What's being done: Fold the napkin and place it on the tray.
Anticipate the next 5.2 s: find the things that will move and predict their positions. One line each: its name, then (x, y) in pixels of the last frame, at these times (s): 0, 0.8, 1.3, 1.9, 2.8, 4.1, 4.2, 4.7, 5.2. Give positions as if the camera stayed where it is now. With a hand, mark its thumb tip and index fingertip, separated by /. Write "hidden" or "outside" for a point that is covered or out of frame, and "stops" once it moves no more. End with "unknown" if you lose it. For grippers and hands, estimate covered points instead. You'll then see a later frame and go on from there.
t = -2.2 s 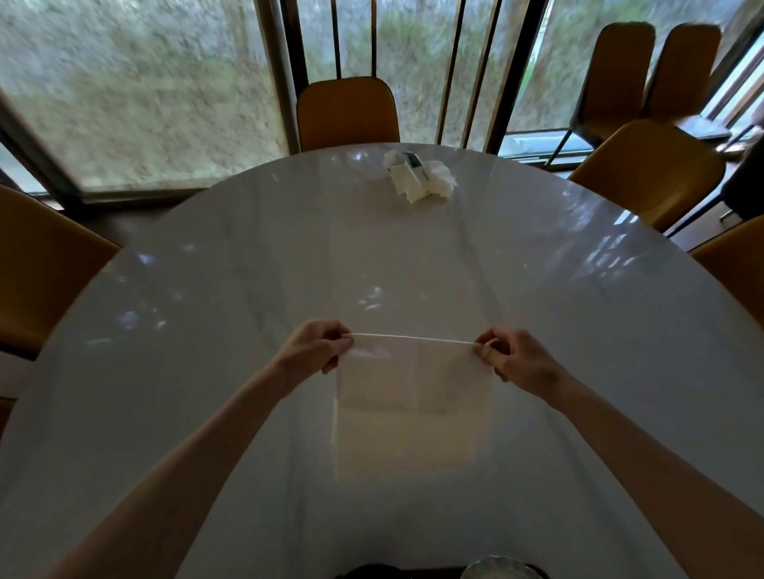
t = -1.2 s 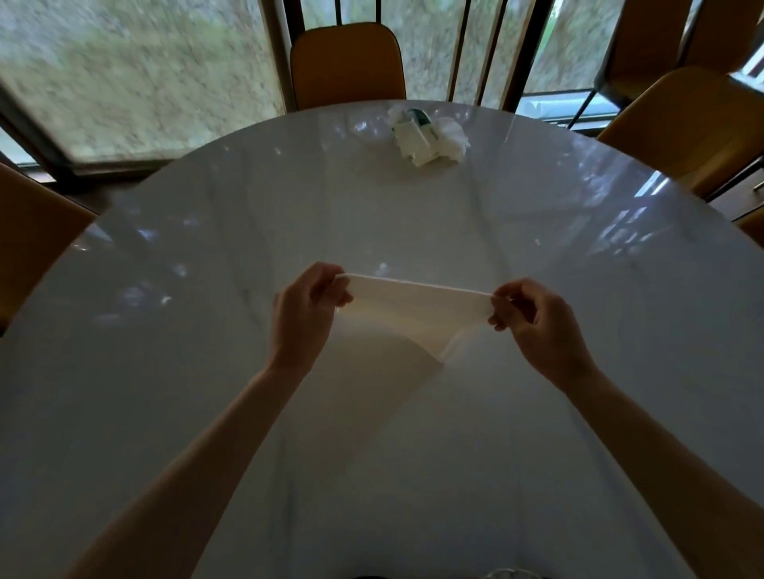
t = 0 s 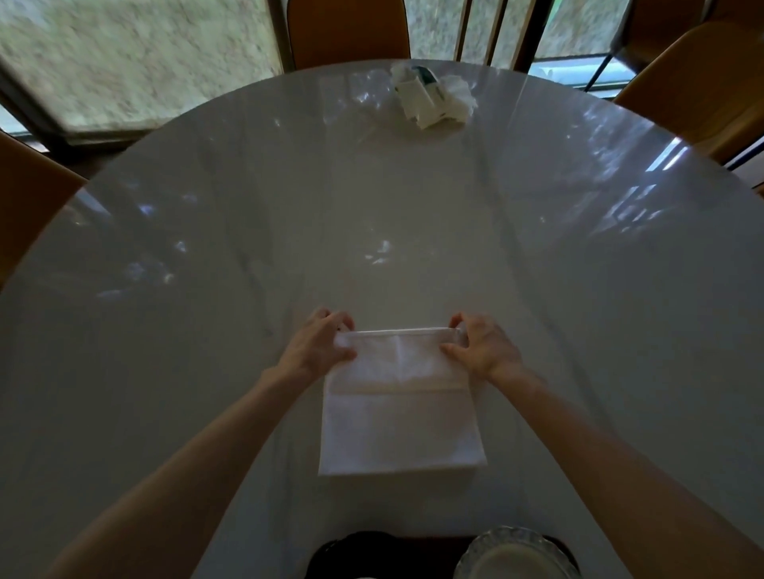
white cloth napkin: (401, 400) (396, 378) (404, 363) (403, 374) (431, 404) (456, 396) (452, 396) (441, 397) (443, 398)
left hand: (352, 353)/(350, 329) (355, 320)/(353, 311) (347, 359)/(339, 351) (413, 345)/(420, 330) (414, 389)/(389, 368) (443, 382)/(438, 358) (441, 386)/(434, 357) (424, 402)/(411, 363) (431, 403)/(406, 365)
right hand: (441, 348)/(451, 328) (461, 331)/(462, 325) (474, 374)/(471, 367) (428, 394)/(414, 368) (455, 343)/(460, 332) (469, 373)/(450, 361) (458, 377)/(443, 356) (461, 395)/(455, 352) (460, 397)/(461, 345)

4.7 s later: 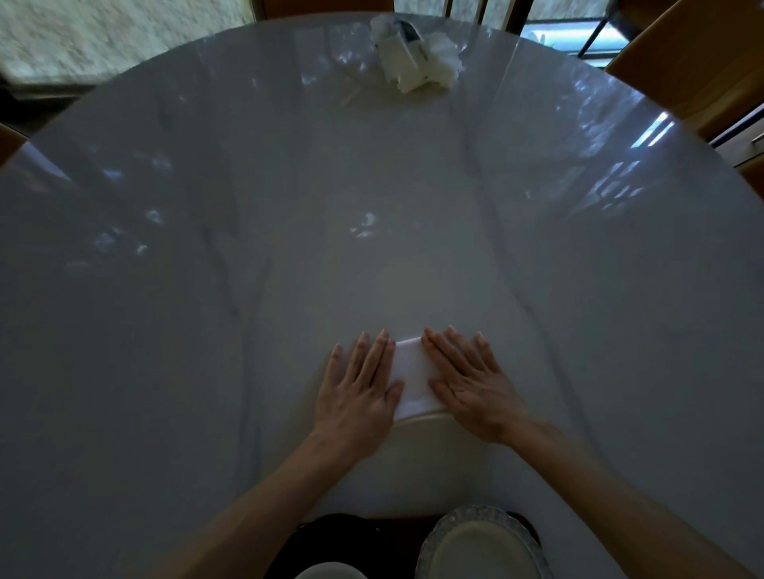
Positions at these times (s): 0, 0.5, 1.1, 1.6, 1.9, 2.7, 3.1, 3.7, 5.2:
white cloth napkin: (414, 380) (416, 381) (415, 384) (415, 403) (417, 485) outside outside outside outside
left hand: (397, 385)/(385, 346) (404, 386)/(379, 348) (393, 382)/(384, 357) (389, 393)/(385, 382) (376, 492)/(385, 473) outside outside outside outside
right hand: (434, 378)/(430, 334) (433, 381)/(437, 327) (432, 384)/(444, 354) (439, 407)/(448, 389) (449, 484)/(455, 462) outside outside outside outside

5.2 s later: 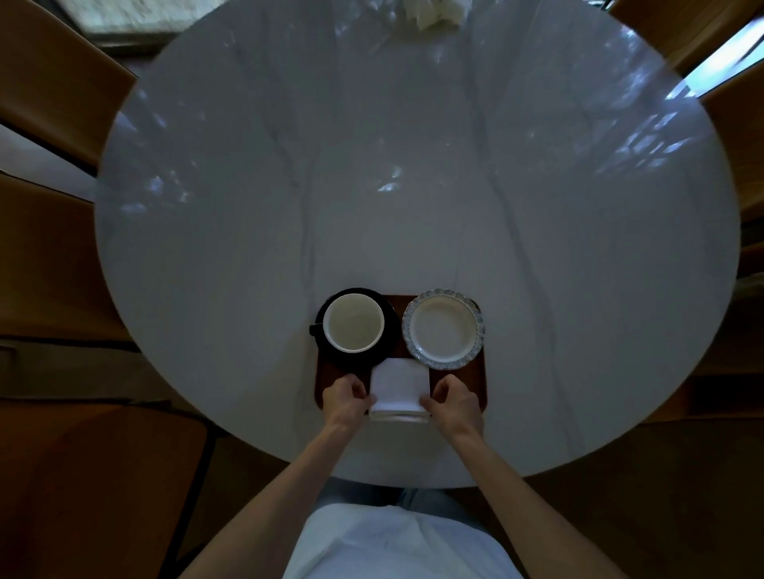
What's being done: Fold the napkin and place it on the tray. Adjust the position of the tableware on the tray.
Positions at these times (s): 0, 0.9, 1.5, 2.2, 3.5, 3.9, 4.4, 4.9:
left hand: (374, 397)/(364, 397) (378, 402)/(370, 399) (383, 398)/(380, 383) (375, 403)/(377, 374) (305, 338)/(312, 345) (307, 328)/(307, 338) (322, 309)/(317, 312) (315, 321)/(309, 327)
right hand: (421, 397)/(437, 399) (421, 403)/(433, 401) (417, 395)/(419, 379) (415, 406)/(419, 368) (401, 327)/(402, 333) (396, 330)/(402, 342) (386, 350)/(391, 358) (394, 340)/(400, 353)

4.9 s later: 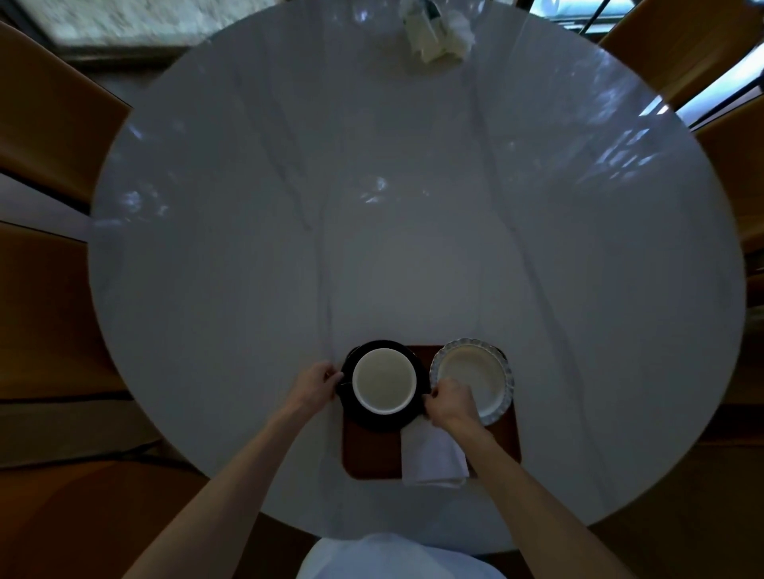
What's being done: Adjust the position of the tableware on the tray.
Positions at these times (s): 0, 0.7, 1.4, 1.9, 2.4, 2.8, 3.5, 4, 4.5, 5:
left hand: (339, 377)/(334, 386) (343, 371)/(338, 372) (333, 382)/(336, 388) (343, 361)/(347, 371) (428, 391)/(428, 404) (454, 411)/(448, 421) (444, 409)/(455, 418) (447, 402)/(456, 416) (443, 399)/(450, 402) (443, 402)/(453, 411)
right hand: (424, 396)/(430, 410) (419, 407)/(422, 421) (432, 400)/(430, 416) (466, 389)/(474, 411) (530, 392)/(540, 407) (549, 389)/(566, 405) (514, 381)/(519, 391) (511, 367)/(517, 376) (513, 382)/(521, 391) (517, 381)/(522, 390)

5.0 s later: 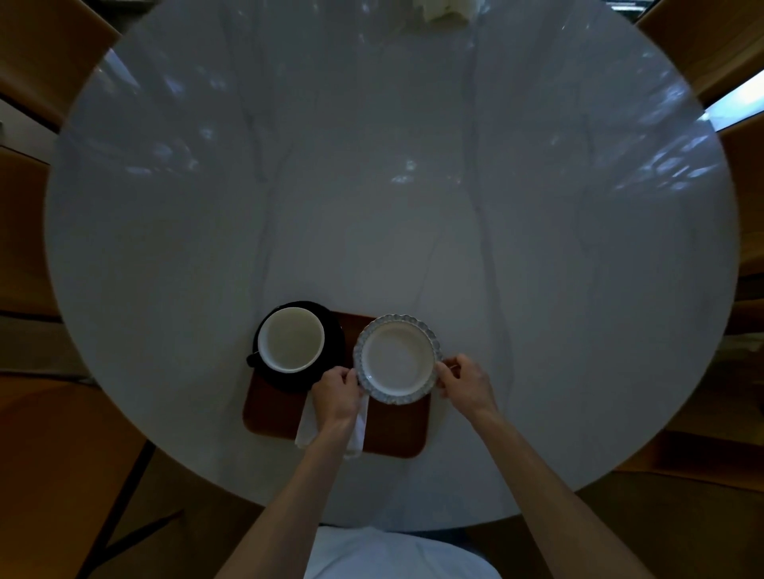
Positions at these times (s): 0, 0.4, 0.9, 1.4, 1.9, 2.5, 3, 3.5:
white cloth napkin: (312, 427) (312, 427) (312, 427) (312, 427) (312, 427) (313, 412) (322, 405) (322, 406)
left hand: (352, 373)/(361, 384) (350, 363)/(358, 377) (342, 362)/(347, 377) (312, 385)/(310, 405) (293, 443)/(300, 434) (296, 462)/(311, 422) (304, 435)/(315, 401) (308, 422)/(318, 394)
right hand: (439, 365)/(443, 375) (437, 374)/(440, 381) (449, 372)/(451, 382) (416, 386)/(424, 392) (344, 425)/(349, 434) (338, 438)/(340, 419) (350, 445)/(350, 415) (359, 440)/(356, 413)

